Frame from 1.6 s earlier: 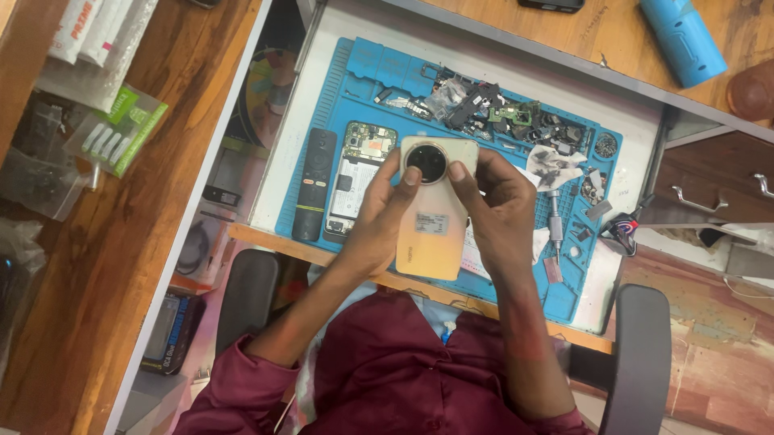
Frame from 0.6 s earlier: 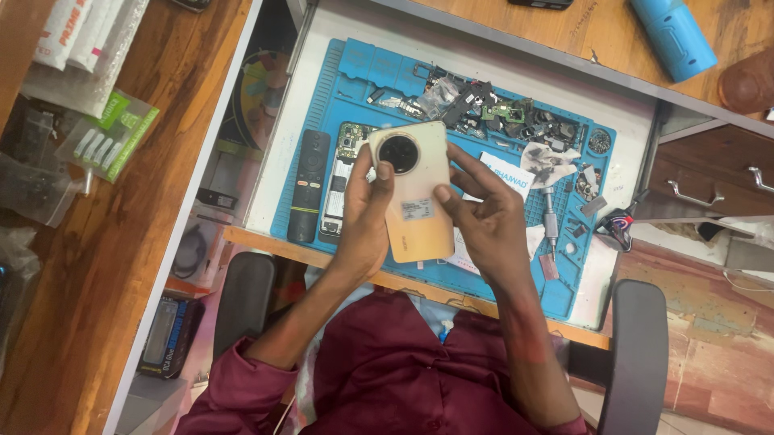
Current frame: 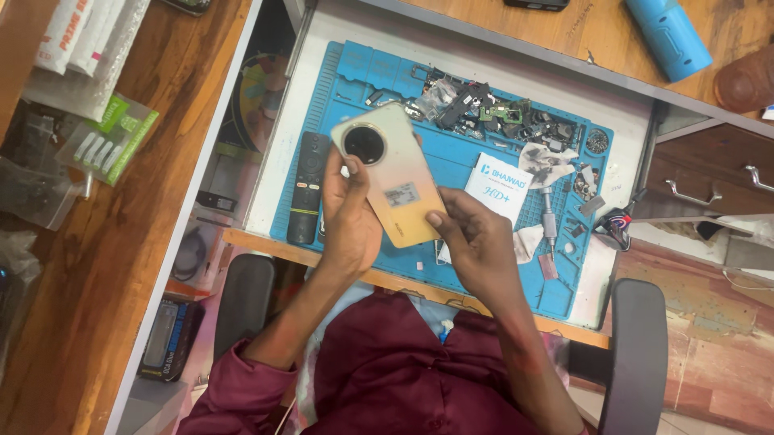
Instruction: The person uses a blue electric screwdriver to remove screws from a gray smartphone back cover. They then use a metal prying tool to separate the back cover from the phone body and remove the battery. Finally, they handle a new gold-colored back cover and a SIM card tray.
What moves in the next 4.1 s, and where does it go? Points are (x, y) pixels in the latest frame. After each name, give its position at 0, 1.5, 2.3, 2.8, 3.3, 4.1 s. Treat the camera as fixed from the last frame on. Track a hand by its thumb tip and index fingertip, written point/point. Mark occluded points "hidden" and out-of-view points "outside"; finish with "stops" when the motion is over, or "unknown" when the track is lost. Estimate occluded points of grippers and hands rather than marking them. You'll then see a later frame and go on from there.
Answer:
gold smartphone: (391, 175) (419, 150) (432, 221) (434, 220) (444, 224) (447, 223)
left hand: (352, 161)/(374, 132) (422, 191)/(395, 141) (445, 211)/(449, 177) (444, 209)/(446, 177) (455, 227)/(454, 185) (451, 232)/(448, 191)
right hand: (433, 212)/(428, 190) (464, 204)/(473, 168) (476, 175)/(462, 168) (477, 175)/(458, 158) (474, 183)/(474, 175) (432, 198)/(459, 184)

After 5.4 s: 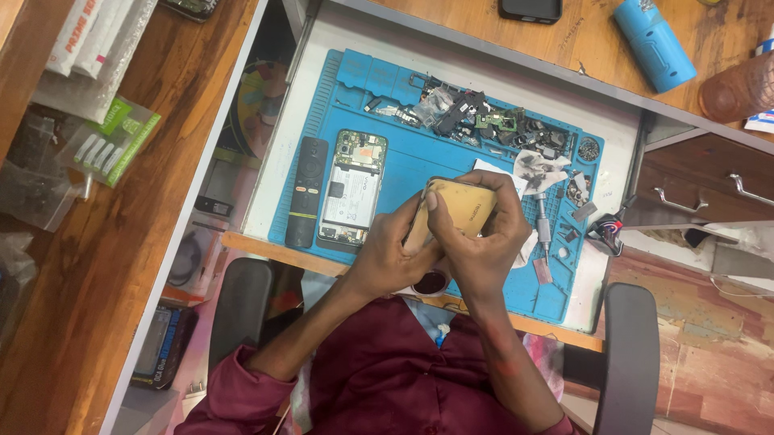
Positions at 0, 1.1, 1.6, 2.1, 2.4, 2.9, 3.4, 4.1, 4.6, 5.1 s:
gold smartphone: (446, 230) (438, 238) (435, 235) (429, 234) (423, 229) (431, 231) (416, 220) (410, 215) (399, 206) (375, 191)
left hand: (450, 238)/(446, 190) (423, 204)/(447, 198) (414, 196)/(443, 186) (407, 186)/(439, 188) (398, 184)/(431, 185) (416, 198)/(438, 190) (393, 181)/(422, 178) (422, 197)/(421, 177) (407, 185)/(404, 170) (372, 169)/(369, 159)
right hand: (436, 195)/(459, 182) (487, 190)/(462, 183) (481, 190)/(457, 172) (464, 196)/(449, 162) (453, 219)/(455, 167) (473, 199)/(455, 184) (447, 217)/(448, 180) (441, 227)/(440, 186) (432, 235)/(433, 188) (431, 237)/(424, 204)

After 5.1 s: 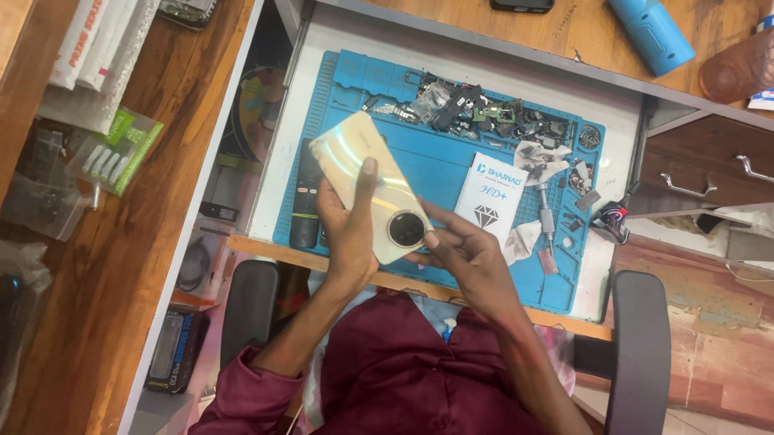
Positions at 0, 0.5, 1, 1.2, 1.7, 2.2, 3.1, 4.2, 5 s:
gold smartphone: (371, 188) (459, 226) (449, 222) (449, 217) (451, 209) (398, 194) (378, 182) (383, 192) (390, 202)
SIM card tray: hidden hidden hidden hidden hidden hidden (442, 254) (427, 204) (434, 209)
left hand: (368, 166)/(365, 157) (409, 223)/(422, 199) (439, 226)/(449, 196) (440, 218)/(452, 195) (452, 232)/(432, 147) (359, 204)/(436, 178) (405, 192)/(392, 133) (422, 203)/(421, 199) (420, 202)/(421, 209)
right hand: (429, 232)/(421, 200) (529, 199)/(515, 199) (508, 197)/(503, 166) (483, 209)/(525, 143) (462, 207)/(532, 136) (491, 195)/(492, 204) (446, 248)/(448, 239) (434, 218)/(435, 205) (424, 254)/(421, 242)

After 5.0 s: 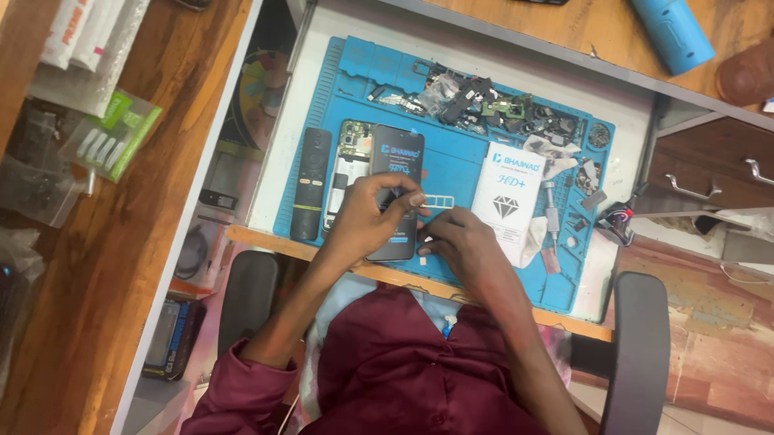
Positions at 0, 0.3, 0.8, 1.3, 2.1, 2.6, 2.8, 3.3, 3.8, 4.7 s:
SIM card tray: (438, 202) (438, 202) (439, 196) (441, 194) (445, 203) (449, 197) (451, 192) (448, 198) (445, 198) (457, 202)
small SIM card: hidden hidden hidden hidden (478, 205) (463, 202) (459, 200) (456, 196) (451, 197) (453, 203)
left hand: (424, 194)/(425, 201) (425, 196)/(423, 204) (425, 194)/(427, 197) (427, 190)/(426, 199) (431, 195)/(430, 201) (434, 197)/(435, 202) (435, 197)/(438, 198) (441, 202)/(444, 200) stops
right hand: (426, 247)/(424, 235) (429, 244)/(426, 232) (452, 240)/(432, 229) (453, 238)/(434, 230) (480, 219)/(488, 206) (468, 204)/(467, 188) (468, 205)/(470, 195) (467, 203)/(461, 193) (455, 204)/(455, 194) (450, 208)/(453, 193)

